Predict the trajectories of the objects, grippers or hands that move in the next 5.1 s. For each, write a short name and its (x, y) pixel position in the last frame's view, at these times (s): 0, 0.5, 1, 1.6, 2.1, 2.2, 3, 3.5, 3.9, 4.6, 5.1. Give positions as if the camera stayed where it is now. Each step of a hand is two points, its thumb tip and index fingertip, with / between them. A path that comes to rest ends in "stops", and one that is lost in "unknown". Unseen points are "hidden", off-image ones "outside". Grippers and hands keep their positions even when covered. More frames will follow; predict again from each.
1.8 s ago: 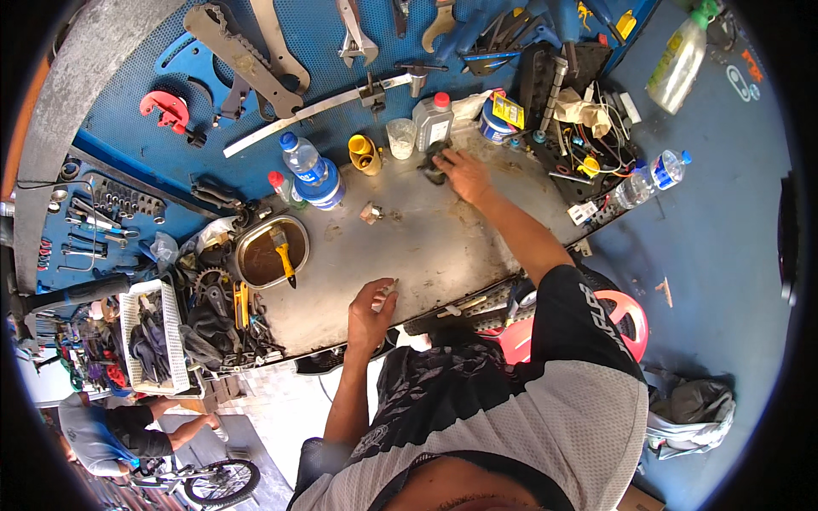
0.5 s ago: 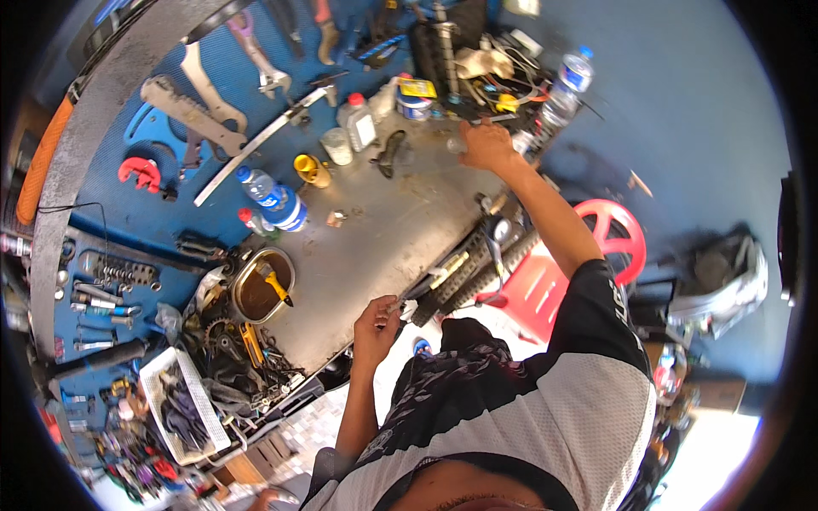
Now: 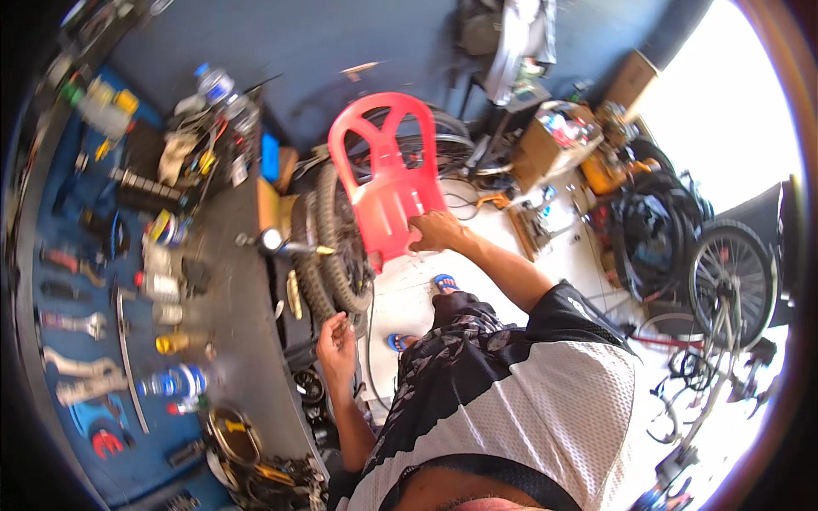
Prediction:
small white packet: (239, 170) (239, 170) (239, 170) (239, 170) (239, 170) (239, 170) (239, 170) (241, 163) (191, 174) stops
small clear wrapper scraps: (341, 330) (438, 240) (506, 197) (582, 137) hidden hidden hidden hidden hidden hidden hidden
clear plastic piece: (415, 235) (596, 120) hidden hidden hidden hidden hidden hidden hidden hidden hidden
left hand: (350, 327)/(341, 314) (450, 239)/(444, 226) (517, 196)/(505, 191) (468, 224)/(466, 226) (402, 292)/(404, 298) (377, 315)/(382, 323) (312, 347)/(311, 342) (288, 328)/(287, 324) (292, 313)/(292, 311) (296, 316)/(296, 316) (299, 319)/(300, 319)
right hand: (412, 249)/(414, 229) (587, 119)/(603, 116) (524, 202)/(511, 185) (576, 134)/(581, 137) (408, 288)/(411, 280) (377, 309)/(381, 300) (251, 170)/(254, 156) (241, 151)/(246, 150) (216, 138)/(215, 138) (258, 179)/(249, 166) (258, 174)/(251, 170)

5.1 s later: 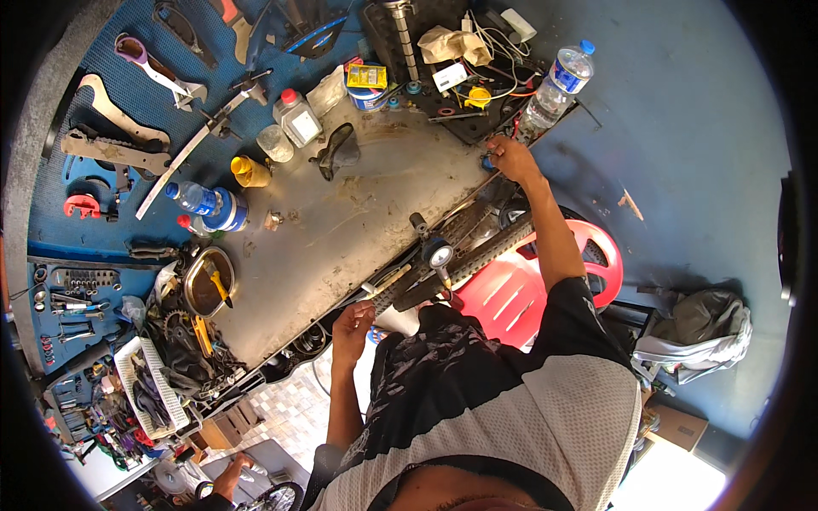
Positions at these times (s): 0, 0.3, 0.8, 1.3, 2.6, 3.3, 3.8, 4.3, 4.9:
small blue-capped part: (488, 161) (489, 160) (490, 136) (491, 110) hidden (455, 104) (455, 104) (455, 104) hidden
short black tube: (459, 116) (459, 116) (459, 116) (459, 116) (459, 116) (459, 116) (459, 116) (373, 191) hidden
left hand: (371, 311)/(370, 304) (373, 311)/(371, 303) (375, 312)/(372, 304) (379, 308)/(377, 300) (352, 321)/(350, 316) (356, 324)/(352, 318) (354, 324)/(351, 318) (360, 311)/(357, 304) (364, 313)/(362, 307)
right hand: (491, 163)/(491, 148) (489, 167)/(491, 152) (489, 159)/(491, 142) (478, 114)/(486, 107) (424, 112)/(436, 104) (377, 123)/(394, 119) (373, 136)/(390, 132) (385, 202)/(396, 191) (460, 113)/(473, 106)

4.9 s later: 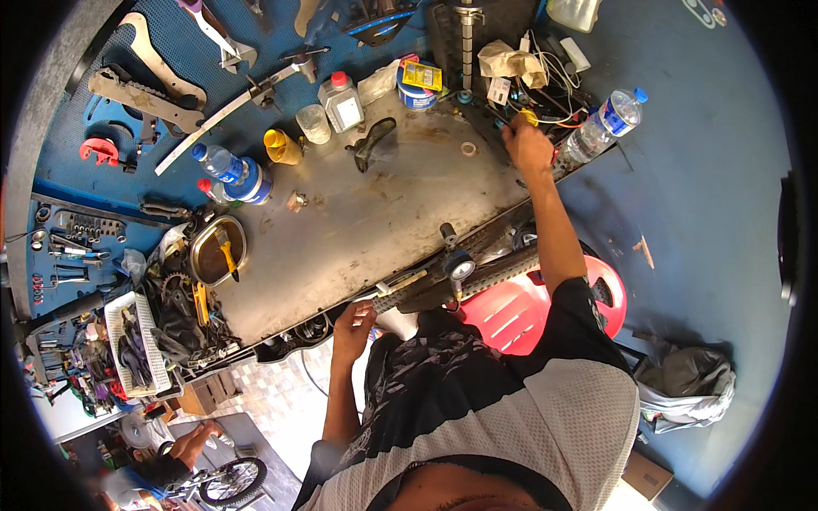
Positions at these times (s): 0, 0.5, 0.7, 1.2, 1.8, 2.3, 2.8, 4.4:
dark rag: (374, 143) (374, 143) (374, 143) (374, 143) (374, 143) (374, 143) (407, 161) (324, 180)
small blue-capped part: hidden hidden hidden (535, 116) (507, 141) stops
white tape ring: (469, 148) (463, 155) (487, 134) (518, 142) stops
left hand: (373, 311)/(371, 304) (375, 316)/(372, 306) (374, 317)/(370, 308) (373, 313)/(369, 305) (375, 315)/(370, 305) (373, 319)/(367, 309) (373, 320)/(369, 311) (352, 335)/(347, 328)
right hand: (504, 130)/(518, 126) (462, 154)/(472, 149) (487, 135)/(498, 136) (528, 120)/(535, 108) (507, 147)/(510, 132) (417, 151)/(417, 127) (416, 169)/(414, 152) (332, 199)/(325, 184)

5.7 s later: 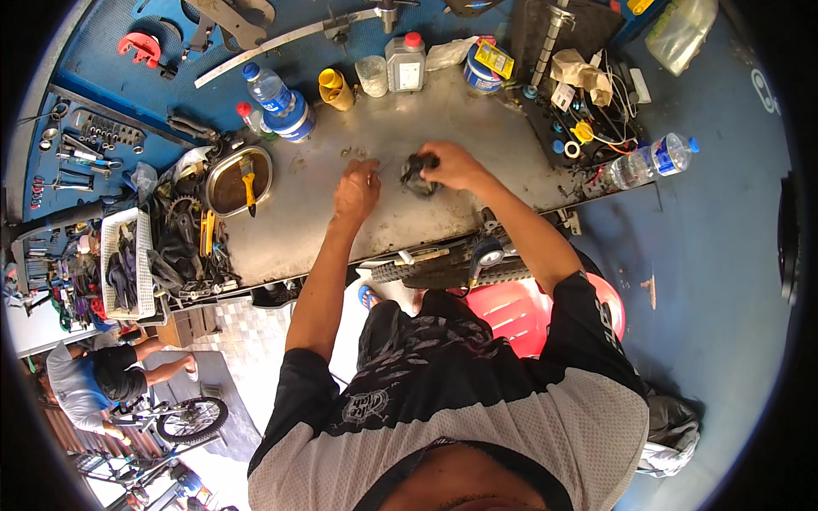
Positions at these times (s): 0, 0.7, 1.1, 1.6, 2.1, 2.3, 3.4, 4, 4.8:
dark rag: (419, 174) (507, 171) (503, 178) (522, 187) (533, 185) (544, 195) (333, 238) (242, 266) (538, 183)
left hand: (373, 176)/(375, 164) (409, 188)/(407, 185) (396, 142)/(396, 138) (345, 174)/(340, 169) (352, 190)/(341, 178) (363, 178)/(363, 170) (239, 329)/(233, 324) (231, 332)/(224, 325) (292, 260)/(284, 247)
right hand: (429, 174)/(427, 153) (511, 172)/(515, 154) (511, 181)/(516, 161) (528, 190)/(534, 172) (541, 189)/(545, 169) (553, 202)/(552, 184) (347, 250)/(338, 249) (244, 265)/(242, 252) (557, 202)/(546, 183)

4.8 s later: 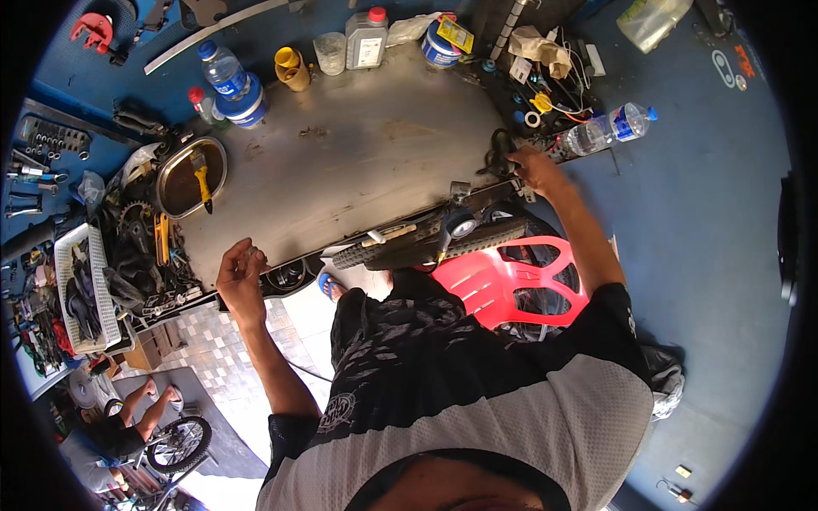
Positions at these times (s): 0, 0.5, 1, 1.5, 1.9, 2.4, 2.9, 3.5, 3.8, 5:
dark rag: (498, 153) (456, 179) (346, 222) (208, 271) (399, 129) (466, 146) (397, 178) (202, 264) (359, 196) (381, 97)
left hand: (258, 254)/(247, 242) (242, 295)/(232, 286) (231, 346)/(223, 340) (212, 340)/(204, 333) (236, 308)/(224, 298) (254, 284)/(243, 275) (244, 335)/(237, 329) (215, 346)/(206, 338) (229, 317)/(219, 309) (246, 309)/(235, 303)
right hand: (518, 171)/(507, 153) (475, 184)/(463, 179) (358, 223)/(345, 219) (219, 276)/(210, 268) (419, 136)/(402, 114) (487, 157)/(473, 133) (403, 182)/(395, 171) (211, 271)/(211, 271) (371, 192)/(359, 190) (402, 118)/(382, 110)

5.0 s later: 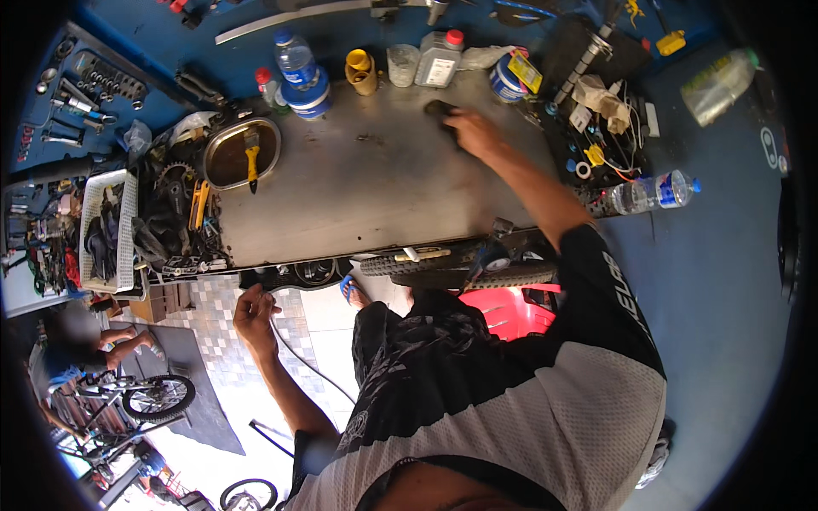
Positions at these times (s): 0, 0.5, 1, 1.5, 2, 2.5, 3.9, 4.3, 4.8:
dark rag: (442, 118) (493, 132) (472, 90) (439, 116) (402, 98) (472, 94) (456, 89) (474, 117) (419, 158)
left hand: (267, 292)/(258, 284) (267, 294)/(260, 285) (284, 284)/(275, 274) (288, 305)/(281, 297) (292, 297)/(287, 292) (301, 289)/(293, 280) (299, 301)/(292, 293) (302, 313)/(295, 303) (286, 303)/(281, 293)
right hand: (458, 143)/(441, 131) (509, 149)/(496, 140) (470, 110)/(473, 91) (451, 143)/(440, 124) (425, 119)/(404, 104) (488, 118)/(473, 96) (468, 110)/(457, 94) (470, 115)/(475, 111) (438, 180)/(426, 155)

